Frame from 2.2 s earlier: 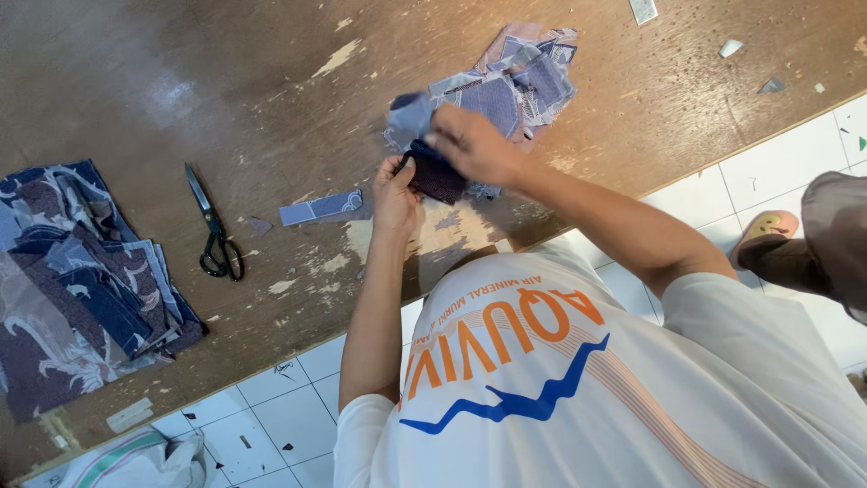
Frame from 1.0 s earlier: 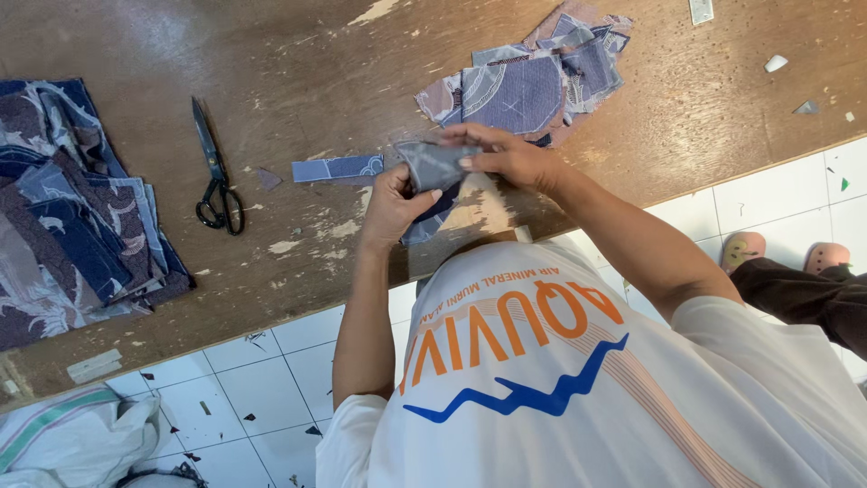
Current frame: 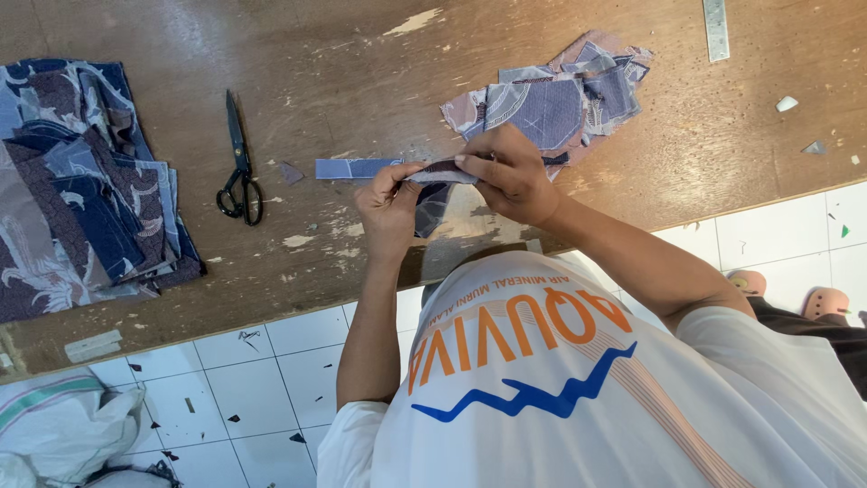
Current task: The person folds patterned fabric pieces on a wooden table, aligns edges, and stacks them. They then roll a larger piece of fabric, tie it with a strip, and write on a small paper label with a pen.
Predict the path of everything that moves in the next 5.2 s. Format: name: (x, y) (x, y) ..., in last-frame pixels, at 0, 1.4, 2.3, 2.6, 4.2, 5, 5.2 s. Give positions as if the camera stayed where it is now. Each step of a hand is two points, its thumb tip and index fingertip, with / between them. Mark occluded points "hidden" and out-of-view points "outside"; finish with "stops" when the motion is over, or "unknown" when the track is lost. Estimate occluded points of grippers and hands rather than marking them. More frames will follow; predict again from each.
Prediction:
navy and grey fabric piece: (436, 183) (436, 149) (402, 202) (402, 223) (339, 236) stops
blue fabric panel with arc pattern: (534, 110) (534, 110) (534, 110) (534, 110) hidden (497, 12) (497, 12)
blue floral fabric pieces: (608, 92) (608, 92) (608, 92) (608, 92) (608, 92) (586, 95) (580, 99)
left hand: (423, 174)/(424, 166) (445, 208)/(444, 209) (415, 217)/(405, 197) (411, 231)/(409, 222) (313, 167)/(300, 171) (321, 173)/(311, 178) (323, 170)/(312, 176)
right hand: (469, 176)/(458, 163) (439, 100)/(436, 85) (421, 208)/(421, 201) (422, 230)/(423, 223) unknown

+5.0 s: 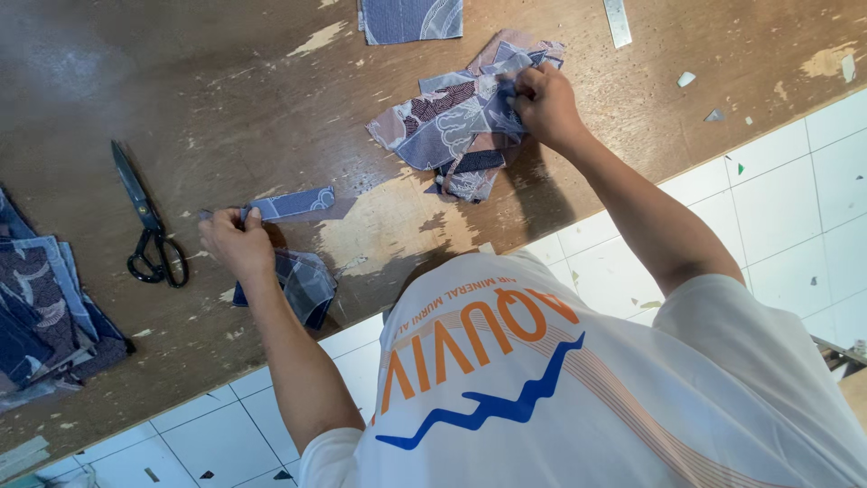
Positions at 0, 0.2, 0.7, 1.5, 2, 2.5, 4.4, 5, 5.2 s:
navy and grey fabric piece: hidden hidden hidden hidden hidden hidden (477, 122) (486, 103) (502, 100)
blue floral fabric pieces: (511, 89) (502, 94) (547, 58) (458, 68) (450, 31) (445, 8) hidden hidden hidden
left hand: (256, 215)/(247, 222) (258, 211)/(248, 220) (257, 210)/(244, 216) (264, 205)/(251, 209) (265, 207)/(257, 212) (266, 210)/(253, 217) (272, 211)/(262, 215) (281, 207)/(272, 211) (283, 208)/(273, 212)
right hand: (511, 102)/(520, 93) (514, 97)/(526, 95) (569, 29)/(576, 21) (491, 46)/(489, 20) unknown

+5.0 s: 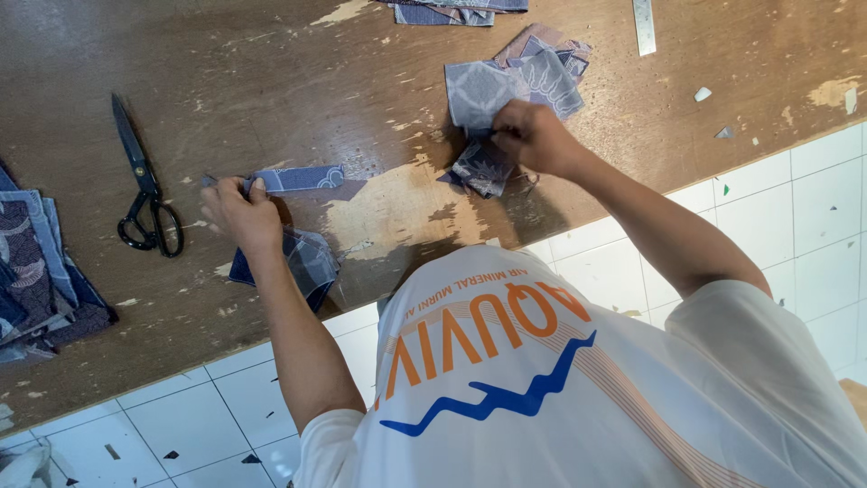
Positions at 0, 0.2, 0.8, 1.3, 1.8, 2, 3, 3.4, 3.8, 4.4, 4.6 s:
navy and grey fabric piece: (301, 267) (301, 267) (301, 267) (301, 267) (320, 322) (306, 347) outside stops
navy and grey fabric piece: (485, 103) (504, 101) (495, 77) (406, 185) (346, 274) (340, 283) outside stops
narrow blue fabric strip: (298, 179) (298, 179) (298, 179) (298, 179) (298, 179) (298, 179) (298, 179) (298, 179) (305, 178) outside outside
left hand: (260, 185)/(250, 188) (263, 187)/(251, 190) (263, 188)/(254, 194) (276, 237)/(252, 220) (338, 264)/(335, 265) (371, 280)/(353, 262) outside (273, 167)/(257, 151) (273, 172)/(264, 172) outside outside
right hand: (498, 138)/(497, 136) (529, 82)/(537, 82) (514, 56)/(522, 58) (423, 181)/(424, 176) (359, 259)/(338, 260) (368, 259)/(353, 257) (474, 202)/(474, 193) (480, 197)/(482, 188) (494, 182)/(494, 174) (496, 155)/(499, 151) (501, 165)/(505, 164)

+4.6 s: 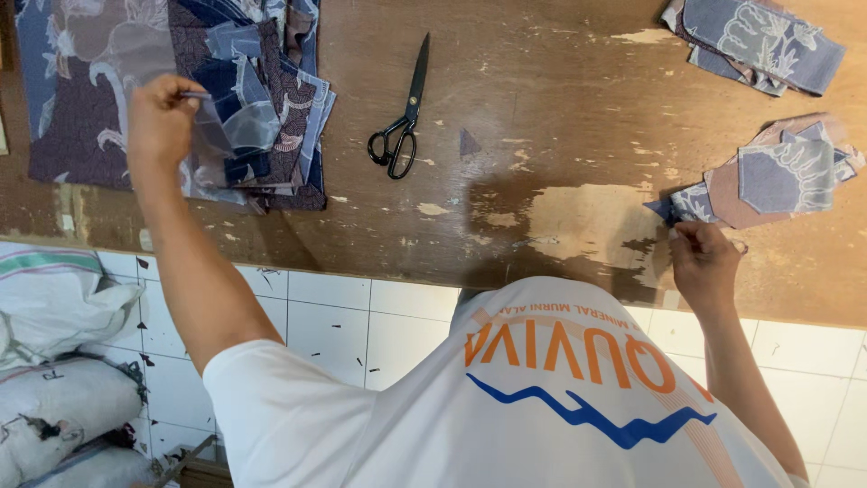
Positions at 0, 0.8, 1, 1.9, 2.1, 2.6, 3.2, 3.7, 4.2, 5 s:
long leaf-patterned fabric pieces: (759, 42) (759, 42) (759, 42) (759, 42) (759, 42) (631, 63) (613, 64) (532, 101) (551, 81) (551, 81)
sunburst-patterned pocket fabric pieces: (779, 179) (779, 179) (686, 180) (708, 141) (616, 84) (477, 63) stops
purple and pink collar fabric pieces: (799, 130) (799, 130) (799, 130) (799, 130) (799, 130) (799, 130) (799, 130) (799, 130) (666, 200) (780, 214)
small dark purple fabric scrap: (658, 207) (658, 207) (658, 207) (658, 207) (658, 207) (658, 207) (658, 207) (658, 207) (589, 231) (668, 336)
left hand: (197, 104)/(200, 94) (464, 186)/(470, 170) (533, 229)/(545, 213) (538, 223)/(544, 213) (536, 223)/(543, 214) (538, 228)/(543, 217) (535, 232)/(542, 223) (539, 233)/(545, 222) (557, 226)/(581, 210) (710, 221)/(719, 214)
right hand: (674, 236)/(678, 236) (612, 234)/(631, 223) (692, 201)/(716, 193) (731, 145)/(742, 152) (666, 107)/(675, 114) (668, 95)/(707, 71) (645, 73)/(646, 77) (600, 107)/(621, 61) (592, 259)/(594, 247) (674, 368)/(676, 358)

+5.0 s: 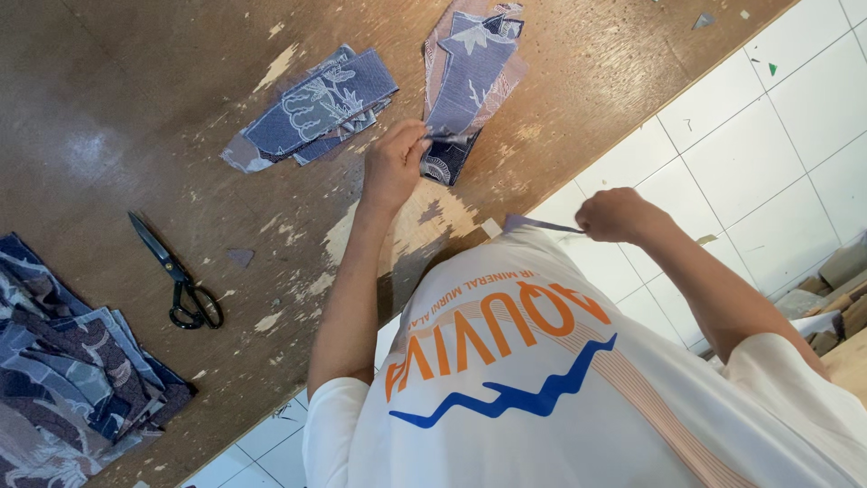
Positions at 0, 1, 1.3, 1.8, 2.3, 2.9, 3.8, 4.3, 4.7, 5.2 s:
long leaf-patterned fabric pieces: (317, 106) (317, 106) (317, 106) (332, 128) (316, 162) (476, 133) (304, 245) (199, 272) (199, 272) hidden
purple and pink collar fabric pieces: (470, 79) (477, 57) (350, 162) (286, 176) (281, 208) (455, 137) (282, 257) (178, 276) (178, 276) hidden
large purple and blue batik fabric: (74, 373) (74, 373) (74, 373) (74, 373) (74, 373) (74, 373) (74, 373) (74, 373) (74, 373) outside
left hand: (427, 140)/(427, 130) (451, 121)/(455, 107) (285, 125)/(287, 124) (359, 125)/(341, 123) (330, 167)/(323, 176) (448, 192)/(448, 177) (368, 415)/(338, 411) (275, 479)/(265, 472) (173, 421)/(123, 422) (110, 396)/(102, 388)
right hand: (578, 236)/(578, 224) (547, 159)/(540, 146) (538, 132)/(538, 126) (513, 160)/(507, 149) (608, 73)/(609, 69) (459, 100)/(444, 162) (192, 383)/(181, 369) (123, 358)/(110, 327) (133, 353)/(137, 333) (50, 403)/(42, 391)

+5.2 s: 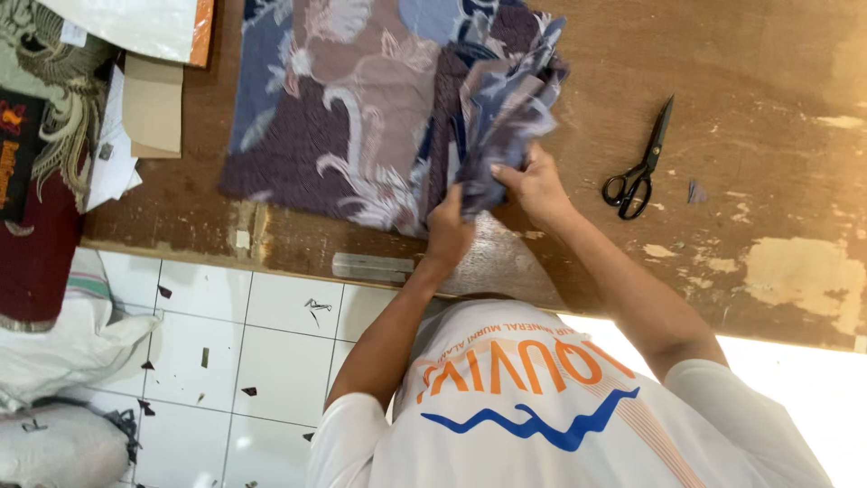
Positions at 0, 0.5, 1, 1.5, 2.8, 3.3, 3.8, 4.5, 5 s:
large purple and blue batik fabric: (393, 115) (367, 131) (369, 122) (419, 139) (444, 154) (521, 194) (819, 338) outside outside
left hand: (473, 208)/(468, 190) (387, 213)/(390, 217) (284, 170)/(269, 172) (340, 226)/(345, 211) (413, 193)/(401, 164) (442, 202)/(443, 197) (511, 263)/(502, 231) (528, 268)/(504, 255) (546, 245)/(525, 232)
right hand: (494, 170)/(495, 149) (473, 180)/(424, 147) (471, 186)/(423, 163) (465, 202)/(431, 187) (448, 168)/(445, 129) (452, 204)/(463, 190) (536, 275)/(551, 227) (626, 345)/(630, 327) (642, 326)/(642, 309)

